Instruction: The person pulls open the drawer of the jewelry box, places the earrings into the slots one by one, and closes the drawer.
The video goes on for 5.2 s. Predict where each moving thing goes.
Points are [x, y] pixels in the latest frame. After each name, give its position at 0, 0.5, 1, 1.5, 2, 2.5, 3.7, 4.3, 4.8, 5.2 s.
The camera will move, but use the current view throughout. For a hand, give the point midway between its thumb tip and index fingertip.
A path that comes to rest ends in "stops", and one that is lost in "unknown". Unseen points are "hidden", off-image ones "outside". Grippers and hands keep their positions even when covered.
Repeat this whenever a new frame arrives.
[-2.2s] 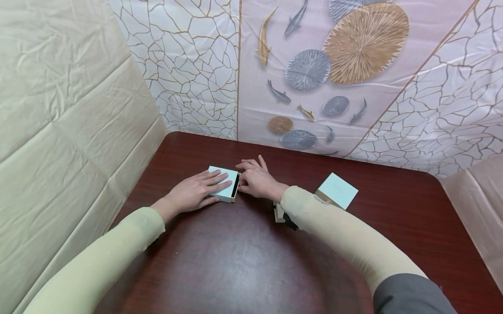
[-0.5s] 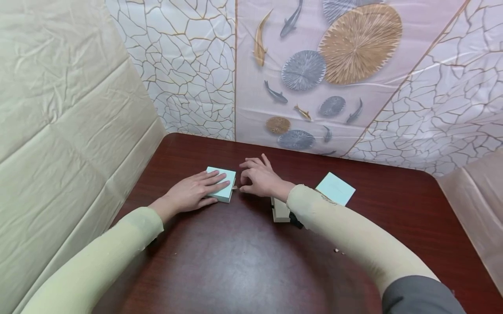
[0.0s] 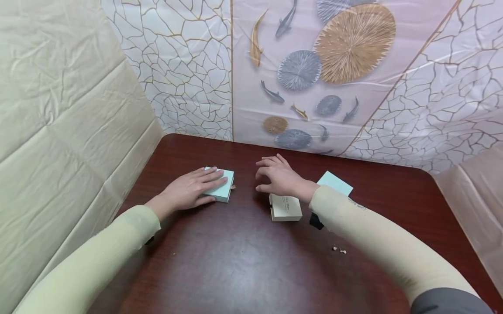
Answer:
cream jewelry box: [285, 207] [285, 207] [285, 207] [288, 206] [289, 206] [288, 202] [281, 192] [281, 187] stops
left hand: [227, 189] [230, 192] [232, 196] [234, 198] [236, 205] [239, 210] unknown
right hand: [262, 185] [274, 188] [279, 201] [280, 205] [279, 205] [279, 202] [270, 190] [271, 191] [273, 193] [274, 193]

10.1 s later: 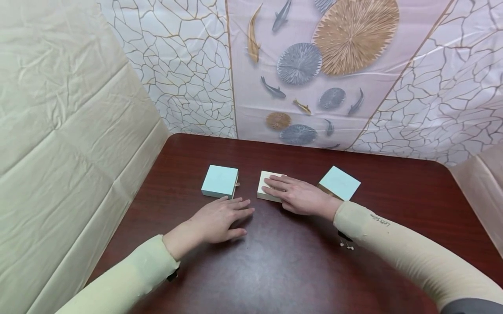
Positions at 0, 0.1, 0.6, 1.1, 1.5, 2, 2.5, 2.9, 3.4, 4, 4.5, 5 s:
left hand: [255, 220] [256, 219] [260, 215] [274, 201] [283, 194] stops
right hand: [277, 194] [277, 194] [280, 188] [296, 185] [302, 184] [302, 183] [301, 184] [299, 185] [297, 187] [293, 189] [294, 190] [300, 191]

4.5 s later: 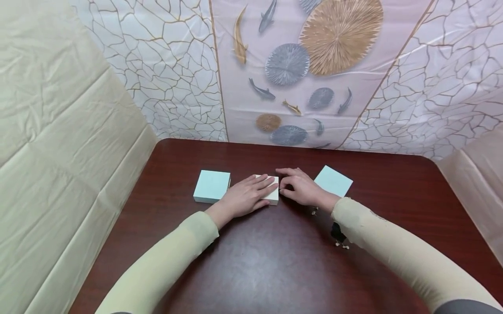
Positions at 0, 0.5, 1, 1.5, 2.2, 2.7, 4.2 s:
right hand: [287, 192] [293, 192] [298, 193] [299, 193] [303, 193] [302, 193] [315, 189]

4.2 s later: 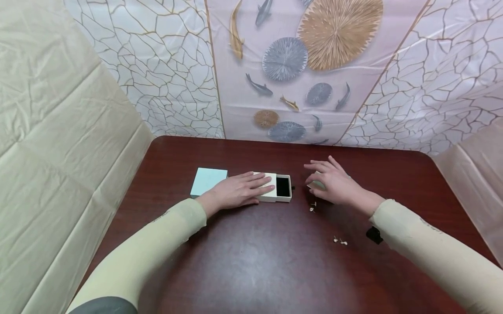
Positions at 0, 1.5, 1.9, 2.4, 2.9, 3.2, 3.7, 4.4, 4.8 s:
small white earring: [315, 203] hidden [311, 203] [309, 203] [301, 195] [293, 188] [285, 184] stops
right hand: [314, 186] [317, 203] [316, 202] [314, 200] [306, 192] [299, 186] [291, 181] stops

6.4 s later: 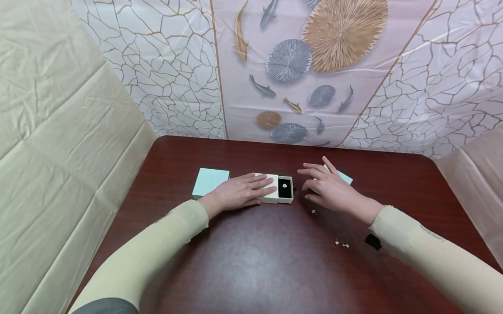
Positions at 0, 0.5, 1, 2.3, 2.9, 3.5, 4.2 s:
small white earring: [313, 211] [313, 211] hidden [311, 212] [305, 207] [292, 194] [285, 190]
right hand: [310, 193] [319, 202] [321, 210] [320, 212] [312, 206] [298, 192] [290, 189]

